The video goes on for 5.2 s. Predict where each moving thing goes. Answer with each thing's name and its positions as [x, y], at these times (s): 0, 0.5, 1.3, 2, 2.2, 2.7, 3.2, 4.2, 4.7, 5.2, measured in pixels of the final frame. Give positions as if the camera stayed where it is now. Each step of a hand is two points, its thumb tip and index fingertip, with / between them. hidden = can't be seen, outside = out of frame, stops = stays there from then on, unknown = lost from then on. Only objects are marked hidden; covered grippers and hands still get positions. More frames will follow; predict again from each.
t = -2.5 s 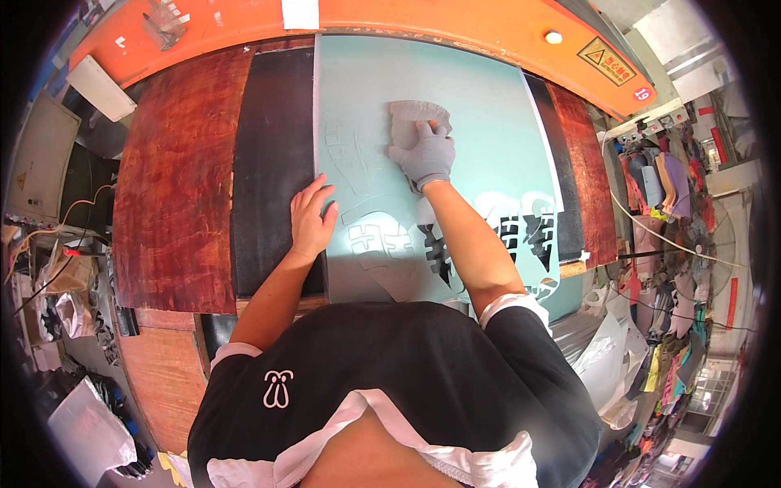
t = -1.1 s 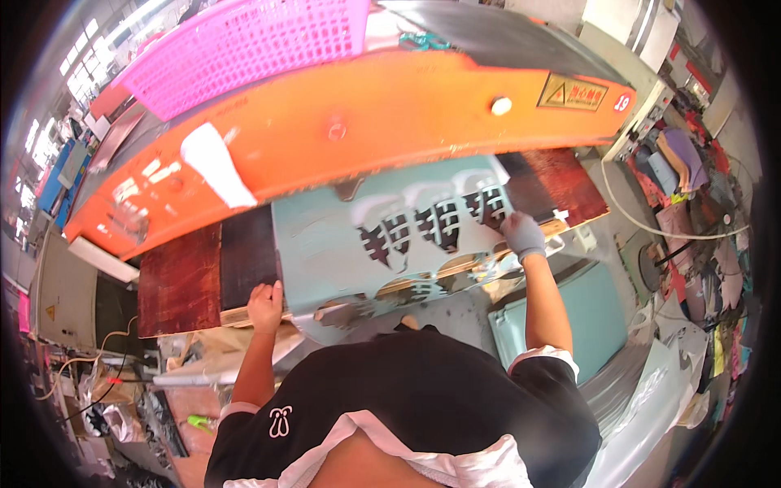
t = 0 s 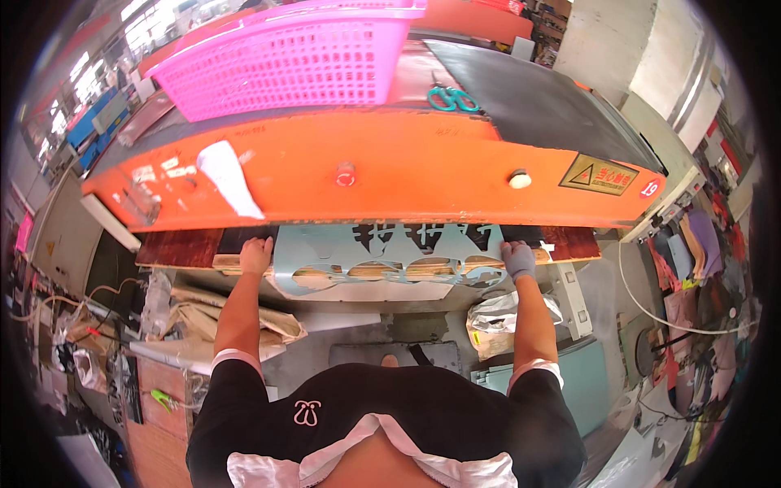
grey-brown metal cutting die: [369, 212] [369, 212] [367, 322] [429, 319] [429, 319] [430, 321] [426, 305] stops
large teal sheet with cutouts: [388, 248] [376, 300] [383, 363] [383, 363] [383, 363] [383, 363] [387, 350] [388, 249] [387, 249] [389, 296]
red wooden sliding board with black mat: [370, 246] [344, 300] [346, 361] [346, 361] [346, 361] [346, 361] [351, 350] [371, 249] [370, 249] [368, 295]
left hand: [270, 240]/[264, 251] [263, 350]/[257, 362] [313, 394]/[304, 373] [314, 397]/[305, 376] [313, 397]/[304, 377] [310, 398]/[302, 378] [278, 438]/[269, 432] [275, 248]/[267, 259] [278, 245]/[266, 255] [272, 327]/[260, 337]
right hand: [505, 246]/[507, 251] [534, 335]/[534, 341] [331, 371]/[362, 335] [395, 357]/[424, 327] [393, 361]/[424, 330] [403, 355]/[425, 327] [533, 415]/[546, 410] [498, 235]/[501, 235] [501, 248]/[503, 253] [522, 322]/[522, 326]

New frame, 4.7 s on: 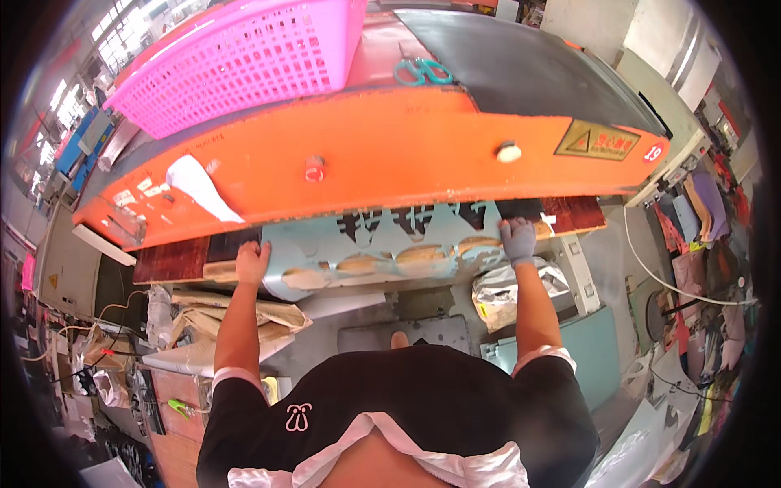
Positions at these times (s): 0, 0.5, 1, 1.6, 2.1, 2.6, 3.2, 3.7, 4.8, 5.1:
grey-brown metal cutting die: [428, 290] [428, 290] [428, 290] [410, 292] [481, 274] [483, 279] [473, 281] stops
large teal sheet with cutouts: [381, 235] [387, 287] [393, 350] [393, 350] [393, 350] [393, 350] [393, 350] [395, 362] [404, 411] [403, 406]
red wooden sliding board with black mat: [364, 237] [366, 288] [369, 348] [372, 355] [372, 355] [372, 355] [372, 355] [375, 361] [389, 399] [387, 388]
left hand: [268, 245]/[258, 257] [273, 331]/[263, 343] [287, 433]/[279, 441] [369, 391]/[362, 370] [370, 395]/[363, 375] [372, 396]/[365, 376] [350, 406]/[345, 389] [295, 444]/[279, 434] [279, 430]/[276, 430] [274, 421]/[268, 422]
right hand: [503, 223]/[505, 228] [530, 301]/[529, 305] [503, 361]/[526, 341] [386, 346]/[418, 308] [458, 321]/[486, 291] [448, 332]/[479, 305] [516, 354]/[536, 339] [532, 412]/[542, 409] [522, 392]/[527, 387] [516, 387]/[521, 382]

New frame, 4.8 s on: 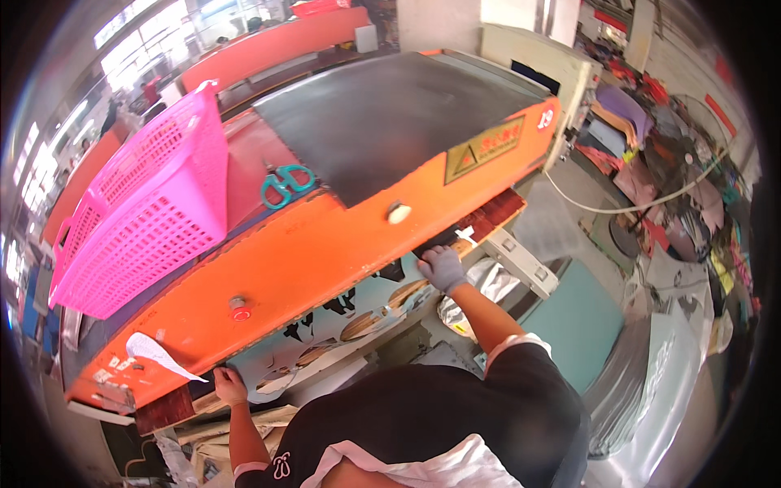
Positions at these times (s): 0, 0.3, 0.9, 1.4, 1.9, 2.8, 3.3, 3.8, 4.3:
grey-brown metal cutting die: [373, 226] [373, 226] [373, 226] [430, 292] [473, 284] [553, 324] stops
large teal sheet with cutouts: [330, 323] [330, 322] [351, 356] [371, 398] [371, 398] [377, 391] [385, 410] [379, 395] [370, 398]
red wooden sliding board with black mat: [320, 325] [314, 318] [339, 337] [353, 367] [348, 373] stops
left hand: [228, 369]/[227, 371] [223, 360]/[220, 365] [267, 431]/[261, 431] outside outside outside outside outside outside/[309, 481]
right hand: [421, 263]/[428, 261] [412, 260]/[422, 261] [477, 313]/[483, 314] [416, 364]/[436, 320] [478, 321]/[475, 299] [521, 377]/[519, 371] [541, 399]/[546, 387] outside outside/[321, 479]

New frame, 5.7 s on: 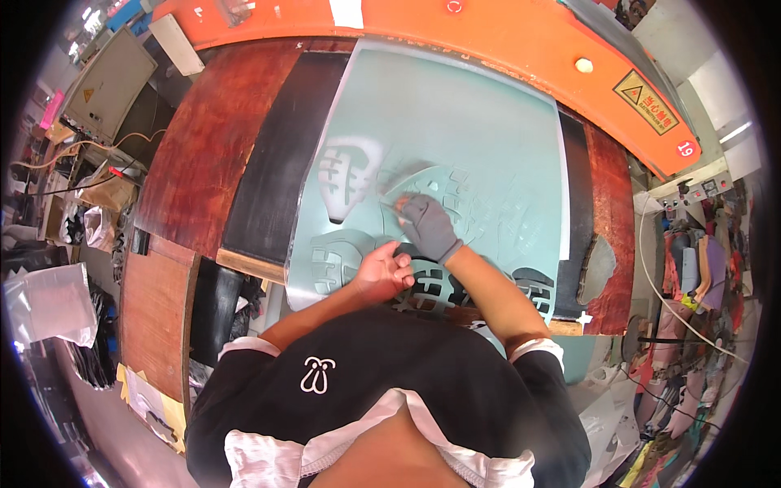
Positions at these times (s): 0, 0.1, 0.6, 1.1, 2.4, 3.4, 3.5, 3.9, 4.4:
stack of teal cut shoe pieces: [412, 192] [411, 187] [474, 104] [456, 194] [517, 221] [545, 184] [547, 174] [623, 128] [539, 198]
left hand: [392, 240]/[401, 247] [396, 237]/[406, 234] [403, 237]/[417, 246] [429, 235]/[449, 241] [413, 243]/[423, 245] [491, 270]/[494, 253] [495, 243]/[502, 211] [488, 242]/[492, 215] [525, 218]/[533, 171]
right hand: [402, 224]/[398, 207] [402, 231]/[401, 208] [503, 77]/[496, 82] [477, 220]/[468, 206] [521, 250]/[524, 241] [565, 178]/[560, 177] [572, 162]/[566, 163] [636, 125]/[629, 124] [549, 207]/[539, 196]

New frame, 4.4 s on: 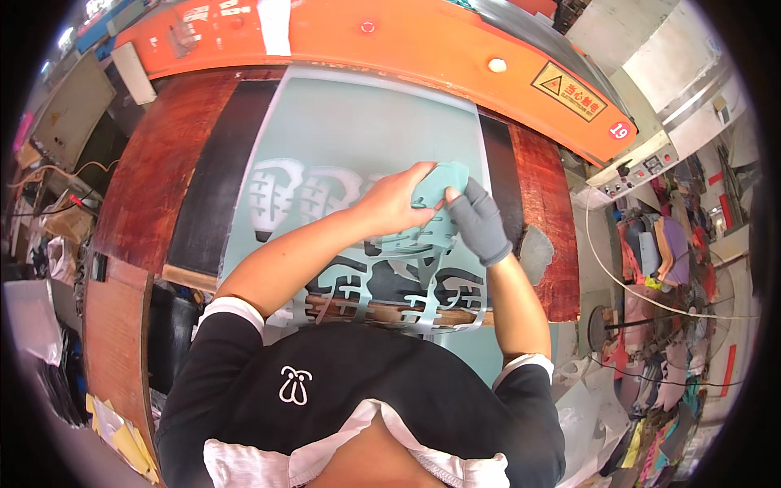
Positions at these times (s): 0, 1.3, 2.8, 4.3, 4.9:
large teal sheet with cutouts: [366, 189] [366, 189] [366, 189] [362, 221] [367, 221]
stack of teal cut shoe pieces: [439, 189] [122, 165] [147, 197] stops
left hand: [428, 210]/[432, 166] [192, 277]/[194, 273] [177, 194]/[165, 183] [232, 267]/[228, 251] [261, 198]/[256, 207]
right hand: [447, 195]/[439, 188] [151, 176]/[149, 166] [270, 217]/[270, 200] [499, 295]/[502, 292] [494, 240]/[493, 249]

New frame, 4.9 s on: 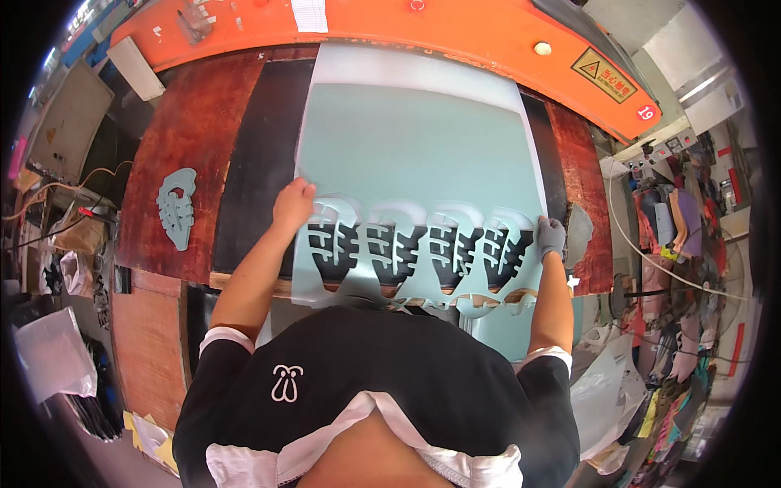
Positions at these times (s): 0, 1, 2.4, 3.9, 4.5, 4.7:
grey-brown metal cutting die: [578, 232] [576, 228] [343, 148] [337, 146] hidden hidden
red wooden sliding board with black mat: [381, 174] [381, 174] [381, 174] [364, 181] [372, 181] [370, 185]
left hand: [310, 187]/[304, 197] [317, 205]/[310, 187] [314, 198]/[309, 177] [275, 265]/[271, 271] [263, 236]/[259, 248] [261, 232]/[258, 244]
right hand: [542, 218]/[540, 226] [561, 230]/[584, 227] [356, 174]/[382, 144] [478, 263]/[491, 256] [547, 196]/[542, 194] [532, 214]/[532, 206]

